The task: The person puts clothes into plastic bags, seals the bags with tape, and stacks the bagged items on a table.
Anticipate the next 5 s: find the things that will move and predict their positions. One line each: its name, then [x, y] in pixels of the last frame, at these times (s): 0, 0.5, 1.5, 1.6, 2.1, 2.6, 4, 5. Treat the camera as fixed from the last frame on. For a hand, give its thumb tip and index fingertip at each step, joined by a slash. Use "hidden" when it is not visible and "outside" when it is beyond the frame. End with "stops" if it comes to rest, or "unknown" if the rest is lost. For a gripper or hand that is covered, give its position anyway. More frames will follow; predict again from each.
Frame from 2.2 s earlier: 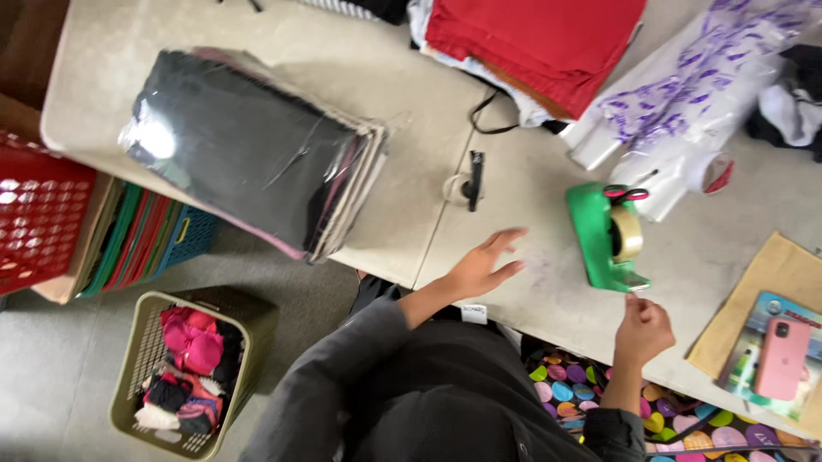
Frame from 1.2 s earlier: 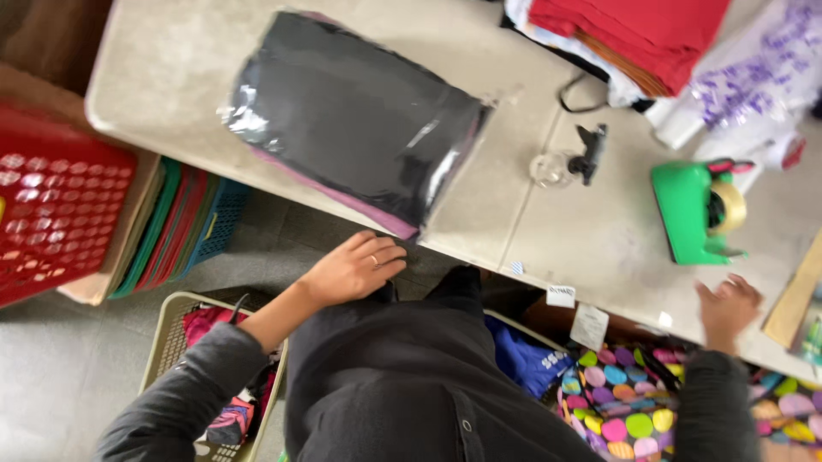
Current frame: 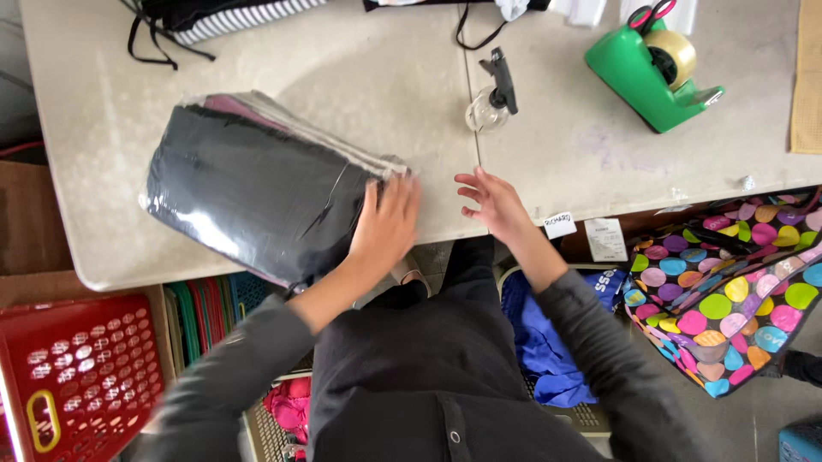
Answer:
plastic-wrapped stack of dark and pink clothes: [270, 190] [274, 190] [271, 188] [273, 188] [282, 193] [212, 184] [4, 22] [4, 22]
stack of folded clothes with black marbled top: [218, 15] [218, 15] [218, 15] [218, 15] [218, 15] [218, 15] [218, 15] [287, 151]
strip of clear tape: [427, 203] [429, 150] [435, 201] [420, 210] hidden hidden hidden hidden
left hand: [417, 237]/[418, 187] [451, 233]/[456, 230] [423, 205]/[428, 184] [434, 187]/[431, 185] [243, 90]/[239, 74] [73, 172]/[83, 183] [103, 16]/[140, 41] [238, 199]/[249, 193]
right hand: [477, 173]/[469, 183] [433, 135]/[434, 152] [442, 203]/[440, 212] [428, 218]/[422, 227] [396, 227]/[406, 220] [255, 174]/[309, 150] outside [374, 141]/[375, 121]

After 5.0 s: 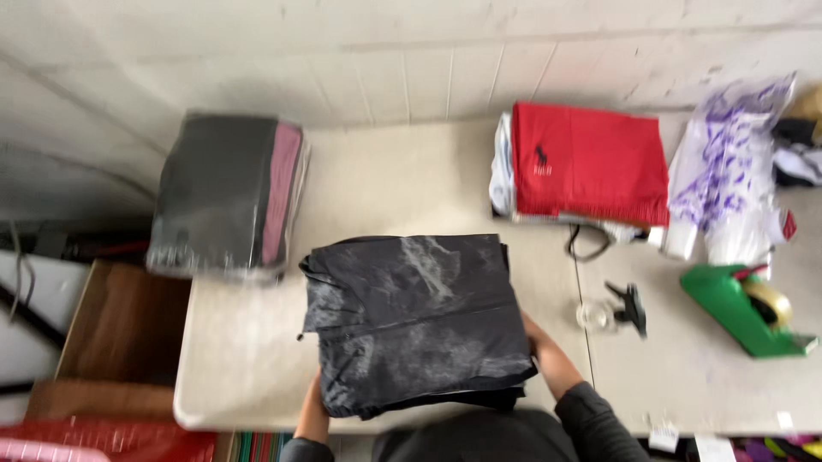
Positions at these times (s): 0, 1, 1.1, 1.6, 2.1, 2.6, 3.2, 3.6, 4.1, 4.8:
stack of folded clothes with black marbled top: [417, 321] [424, 361] [423, 352] [430, 354] [475, 347] stops
clear spray bottle with black trigger: [609, 313] [609, 313] [609, 313] [616, 306] [642, 448] outside outside outside outside [671, 389]
left hand: [346, 347]/[354, 340] [303, 341]/[320, 309] [313, 347]/[342, 333] [354, 367]/[379, 371] [404, 394]/[421, 391] [318, 413]/[319, 390] [246, 427]/[266, 404] [274, 421]/[288, 399] [286, 401]/[306, 388] [371, 391]/[376, 409]
right hand: [492, 321]/[490, 300] [562, 329]/[576, 316] [595, 350]/[631, 339] [605, 311]/[616, 282] [629, 456]/[622, 432] outside outside outside outside [642, 394]/[643, 372]

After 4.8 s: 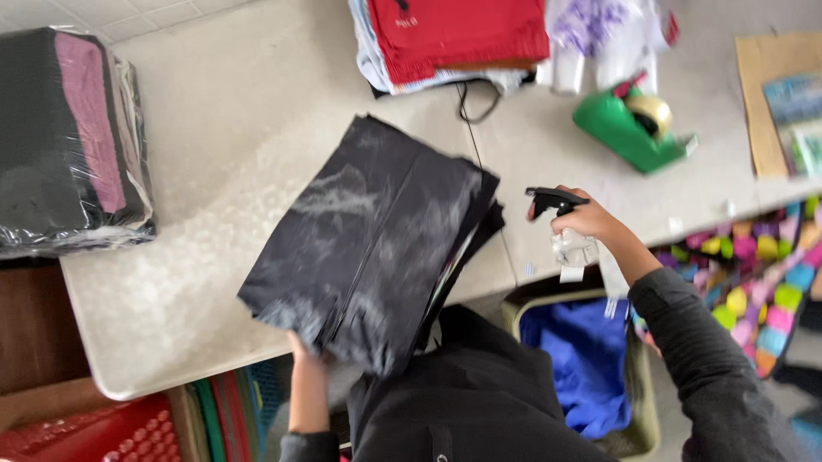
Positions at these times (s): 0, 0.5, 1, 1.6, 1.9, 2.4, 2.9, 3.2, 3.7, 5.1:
stack of folded clothes with black marbled top: [372, 244] [383, 276] [371, 188] [357, 141] [358, 188] [373, 254] [369, 268] [369, 268] [369, 268] [341, 260]
clear spray bottle with black trigger: [566, 227] [464, 94] [438, 38] [536, 120] [533, 267] [486, 364] [416, 434] [474, 404] [541, 187] [540, 172]
left hand: [288, 318]/[310, 332] [353, 375]/[338, 359] [257, 208]/[311, 216] [250, 128]/[323, 147] [310, 214]/[353, 206] [281, 326]/[296, 307] [170, 359]/[214, 338] [124, 348]/[160, 324] [243, 242]/[261, 213] [262, 356]/[252, 357]
right hand: [540, 241]/[542, 220] [469, 110]/[441, 121] [440, 61]/[423, 76] [518, 145]/[506, 125] [519, 266]/[520, 240] [457, 375]/[461, 346] [417, 442]/[413, 415] [462, 394]/[480, 372] [528, 181]/[543, 175] [392, 214]/[399, 176]

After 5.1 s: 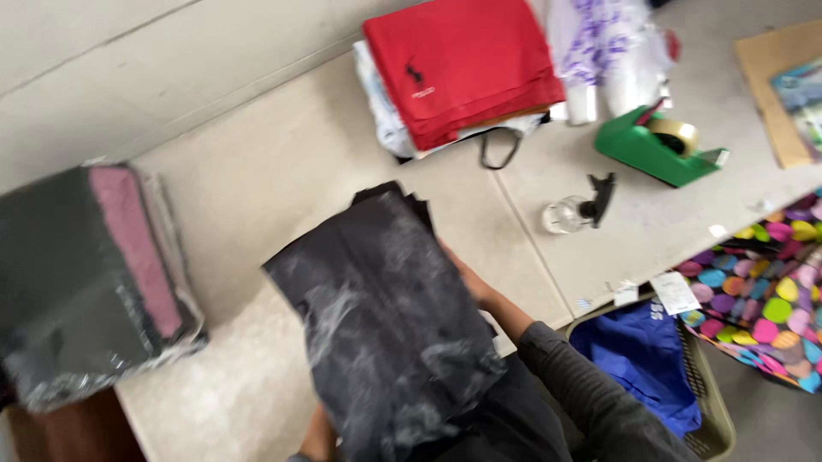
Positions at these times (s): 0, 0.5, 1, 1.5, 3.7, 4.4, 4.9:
clear plastic bag: hidden hidden hidden [628, 53] [361, 173] [179, 342] [185, 360]
left hand: [326, 443]/[316, 446] [291, 255]/[251, 209] [562, 155]/[564, 154] [615, 114]/[609, 88] [416, 108]/[381, 106] [274, 226]/[234, 221] [169, 272]/[209, 240]
right hand: [445, 289]/[439, 245] [616, 106]/[611, 107] [597, 109]/[587, 92] [616, 101]/[619, 93] outside [337, 429]/[315, 358] [340, 332]/[353, 337]

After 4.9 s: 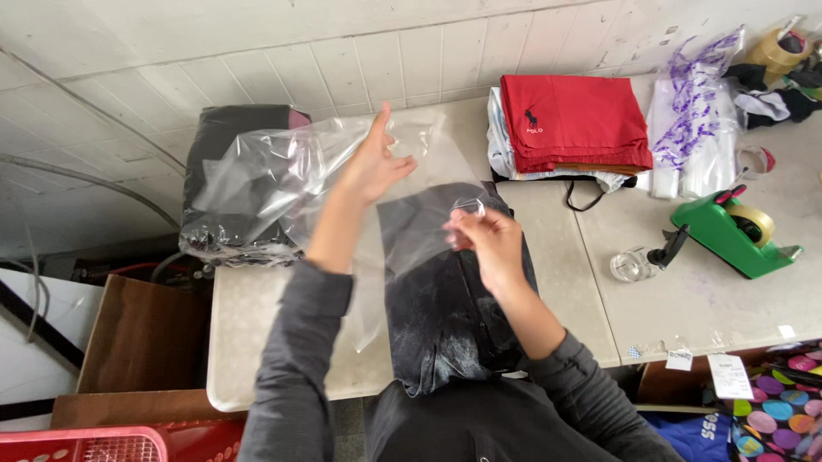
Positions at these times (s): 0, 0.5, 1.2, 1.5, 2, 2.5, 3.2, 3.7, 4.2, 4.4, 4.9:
clear plastic bag: [353, 193] [339, 191] [402, 209] [397, 202] [391, 174] [385, 163] [365, 161] [388, 149] [393, 123] [385, 105] [400, 150]
left hand: [398, 109]/[390, 135] [436, 200]/[399, 179] [338, 180]/[351, 189] [386, 234]/[372, 201] [315, 207]/[325, 201] [297, 228]/[314, 147] [290, 248]/[296, 186] [305, 202]/[333, 171] [338, 185]/[318, 160] [271, 135]/[258, 93] [299, 172]/[291, 161]
right hand: [455, 220]/[460, 230] [464, 209]/[484, 236] [482, 220]/[450, 218] [424, 184]/[435, 186] [465, 170]/[446, 149] [479, 161]/[465, 139] [494, 194]/[466, 174] [503, 162]/[481, 124] [491, 172]/[476, 161] [499, 96]/[501, 92] [508, 153]/[503, 146]

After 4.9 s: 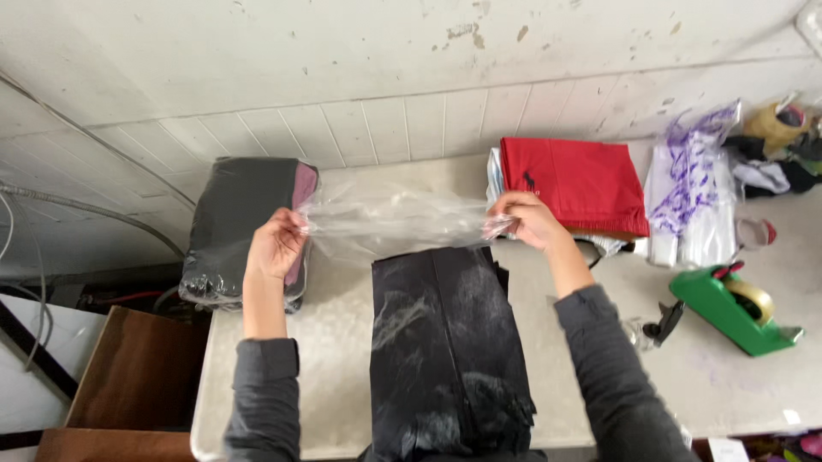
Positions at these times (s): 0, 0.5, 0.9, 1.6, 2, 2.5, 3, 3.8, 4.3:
clear spray bottle with black trigger: [651, 330] [651, 330] [651, 330] [651, 330] [635, 287] [447, 227] [475, 256] [484, 254] [476, 259]
clear plastic bag: [398, 216] [406, 203] [414, 212] [427, 157] [397, 188] [386, 168] [357, 235] [395, 211] [383, 213]
left hand: [300, 233]/[293, 223] [299, 218]/[310, 221] [348, 238]/[326, 202] [381, 220]/[408, 154] [359, 219]/[387, 189] [392, 239]/[426, 225] [294, 256]/[283, 208] [370, 251]/[397, 204] [375, 254]/[399, 208]
right hand: [504, 223]/[499, 217] [546, 198]/[545, 193] [514, 224]/[522, 193] [647, 352]/[703, 322] [615, 291]/[639, 282] [434, 248]/[405, 232] [461, 291]/[420, 271] [452, 279]/[448, 263] [458, 287]/[445, 271]

